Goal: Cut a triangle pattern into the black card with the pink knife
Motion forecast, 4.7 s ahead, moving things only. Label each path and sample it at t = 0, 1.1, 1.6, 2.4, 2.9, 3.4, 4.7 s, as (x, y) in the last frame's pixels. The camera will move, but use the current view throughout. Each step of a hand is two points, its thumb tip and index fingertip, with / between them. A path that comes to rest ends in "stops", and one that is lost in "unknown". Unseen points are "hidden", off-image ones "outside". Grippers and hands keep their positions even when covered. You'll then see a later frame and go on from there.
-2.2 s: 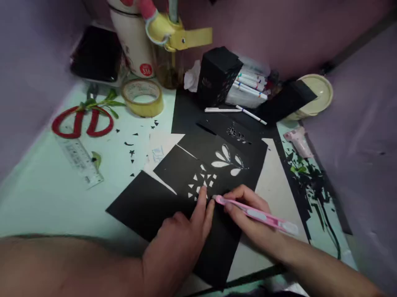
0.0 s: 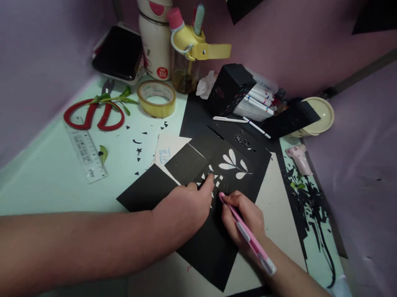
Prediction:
pink craft knife: (247, 233) (247, 240) (246, 234) (245, 233) (245, 233) (244, 234) (239, 236)

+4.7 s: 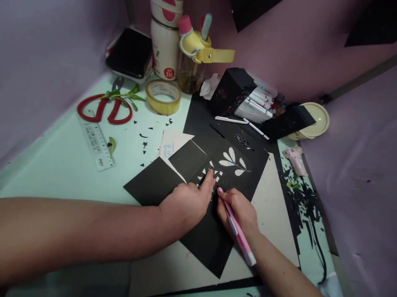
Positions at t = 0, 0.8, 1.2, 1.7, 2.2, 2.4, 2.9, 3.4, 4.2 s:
pink craft knife: (236, 226) (246, 229) (267, 217) (262, 209) (252, 207) (251, 207) (247, 219) (249, 223) (244, 218)
black card with cut-out patterns: (203, 186) (203, 187) (213, 201) (220, 191) stops
left hand: (199, 198)/(214, 183) (197, 196)/(212, 183) (199, 209)/(215, 197) (208, 183)/(219, 183) (210, 188)/(219, 182) stops
right hand: (222, 199)/(218, 201) (225, 200)/(223, 204) (243, 194)/(247, 189) (239, 193)/(235, 193) (233, 193)/(230, 195) (232, 194)/(229, 195) (229, 198)/(225, 202) (230, 202)/(229, 210) (227, 200)/(222, 200)

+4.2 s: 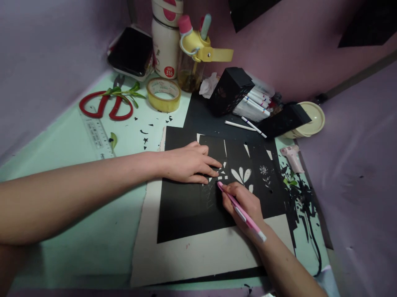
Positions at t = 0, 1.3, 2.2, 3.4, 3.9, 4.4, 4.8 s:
pink craft knife: (241, 210) (248, 214) (247, 208) (246, 207) (246, 209) (250, 209) (252, 207)
right hand: (225, 194)/(220, 193) (228, 194)/(226, 198) (229, 200)/(226, 194) (229, 198)/(227, 192) (227, 199)/(225, 195) (231, 198)/(229, 197) (233, 195)/(231, 196)

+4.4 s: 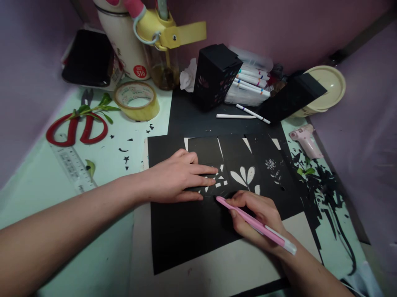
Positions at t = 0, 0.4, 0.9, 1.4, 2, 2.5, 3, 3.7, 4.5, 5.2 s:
pink craft knife: (256, 224) (257, 224) (256, 221) (250, 221) (252, 222) (257, 223) (249, 221) (249, 222) (253, 220) (233, 200)
left hand: (202, 196)/(214, 183) (202, 197)/(213, 184) (202, 198)/(213, 184) (203, 197)/(213, 184) (202, 196)/(213, 184) (203, 196)/(213, 184) (203, 197)/(213, 184) (203, 196)/(213, 184) (203, 197)/(215, 182) (200, 199)/(204, 193)
right hand: (232, 211)/(229, 212) (234, 208)/(230, 211) (232, 210)/(229, 210) (229, 212)/(223, 207) (228, 208)/(225, 210) (234, 207)/(229, 212) (228, 209)/(224, 209) (228, 211)/(222, 208) (231, 210)/(226, 203) (214, 194)/(209, 183)

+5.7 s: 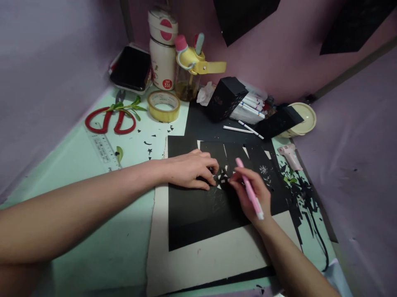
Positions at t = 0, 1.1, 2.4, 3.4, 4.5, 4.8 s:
pink craft knife: (249, 188) (233, 175) (245, 191) (288, 183) (261, 183) (259, 183)
left hand: (209, 189)/(214, 188) (233, 177)/(231, 185) (252, 212)/(246, 224) (219, 187)/(223, 181) (218, 202)/(227, 189) (218, 202)/(227, 189)
right hand: (233, 180)/(233, 170) (236, 181)/(236, 155) (239, 185)/(246, 172) (264, 174)/(263, 168) (240, 184)/(239, 186) (238, 184)/(238, 186)

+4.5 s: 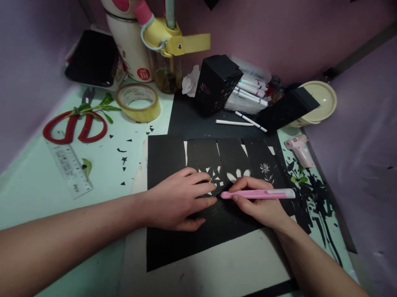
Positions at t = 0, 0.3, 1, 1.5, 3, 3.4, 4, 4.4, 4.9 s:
pink craft knife: (258, 195) (257, 194) (257, 193) (259, 191) (259, 192) (259, 193) (257, 194) (259, 192) (288, 194)
right hand: (232, 195)/(232, 197) (231, 195)/(231, 197) (230, 194)/(233, 198) (231, 190)/(236, 195) (232, 190)/(236, 195) (232, 192)/(235, 195) (230, 193)/(233, 197) (233, 190)/(239, 196) (257, 184)/(256, 187)

